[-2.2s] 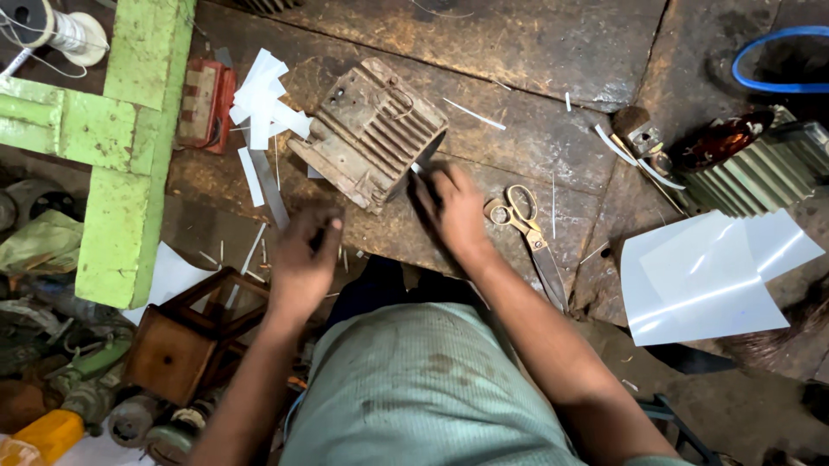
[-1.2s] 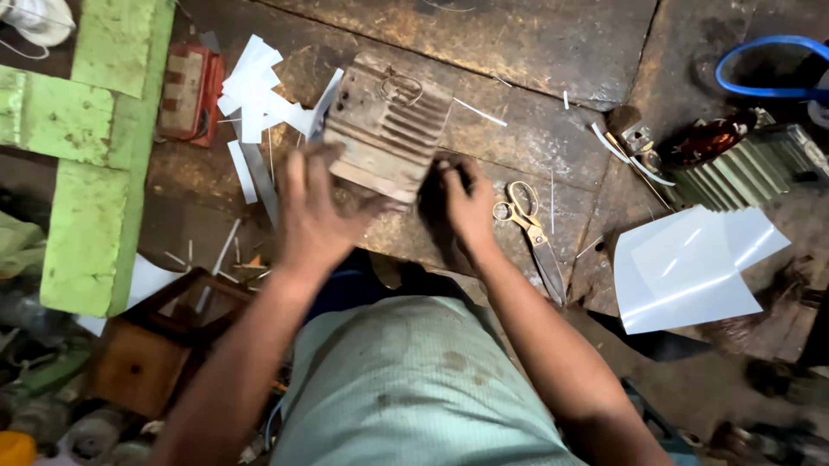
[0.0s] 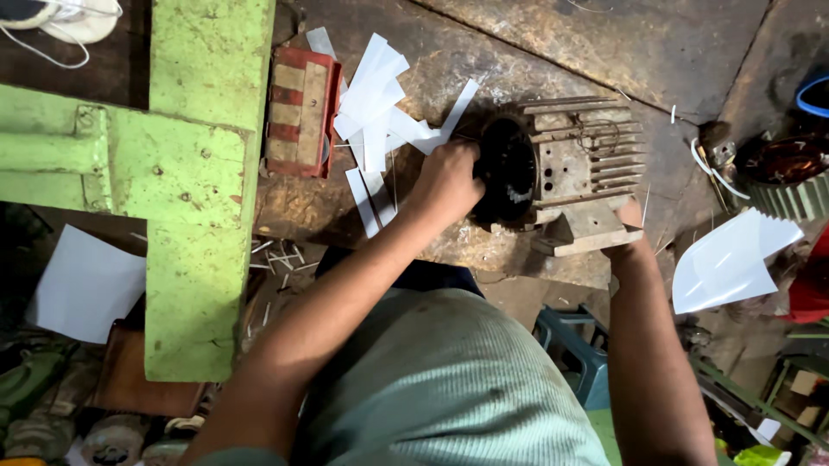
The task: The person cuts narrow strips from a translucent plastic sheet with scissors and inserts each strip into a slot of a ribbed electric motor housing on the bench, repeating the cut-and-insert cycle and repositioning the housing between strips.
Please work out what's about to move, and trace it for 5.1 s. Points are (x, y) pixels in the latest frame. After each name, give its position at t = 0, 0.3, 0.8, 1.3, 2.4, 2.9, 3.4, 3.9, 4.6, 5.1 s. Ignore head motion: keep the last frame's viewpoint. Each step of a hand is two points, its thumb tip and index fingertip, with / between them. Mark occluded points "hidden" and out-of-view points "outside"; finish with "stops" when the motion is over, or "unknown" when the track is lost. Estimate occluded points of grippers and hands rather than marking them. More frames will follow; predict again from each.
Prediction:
ribbed grey-brown motor housing: (560, 172) (560, 173) (561, 170) (560, 168) (527, 164) (553, 177) stops
translucent white plastic strip: hidden hidden hidden hidden hidden (433, 172) (575, 318) (583, 320) (616, 302) (589, 283)
left hand: (480, 174)/(476, 163) (477, 182)/(485, 153) (481, 160)/(481, 150) (483, 166)/(496, 137) (391, 87)/(390, 67) (437, 198)/(414, 163) (562, 312)/(564, 303) (593, 302)/(589, 291) (614, 308)/(618, 295) (581, 296)/(597, 276)
right hand: (583, 197)/(579, 185) (586, 188)/(579, 175) (593, 179)/(582, 170) (591, 178)/(584, 161) (514, 240)/(517, 215) (600, 288)/(598, 273) (590, 337)/(597, 324) (605, 312)/(614, 303) (613, 298)/(616, 292) (602, 283)/(610, 271)

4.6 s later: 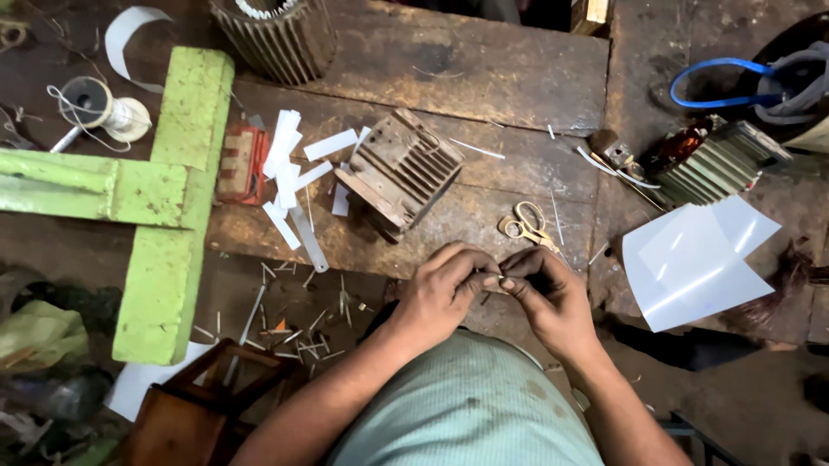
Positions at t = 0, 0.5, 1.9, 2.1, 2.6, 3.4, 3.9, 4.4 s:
brass-handled scissors: (535, 233) (535, 233) (535, 233) (535, 233) (535, 233) (545, 274) (544, 275) (524, 282)
translucent white plastic strip: (499, 278) (481, 271) (479, 271) (479, 281) (494, 273) (476, 231) (475, 233) (498, 258)
left hand: (487, 279)/(487, 265) (467, 278)/(474, 255) (472, 267)/(476, 261) (483, 265)/(484, 255) (493, 271)/(491, 262) (480, 271)/(494, 250) (478, 276)/(488, 260) (486, 290)/(500, 282)
right hand: (503, 280)/(508, 275) (503, 273)/(510, 263) (489, 286)/(496, 276) (496, 272)/(502, 264) (501, 284)/(504, 280) (507, 248)/(514, 236) (510, 253)/(512, 237) (503, 255)/(499, 255)

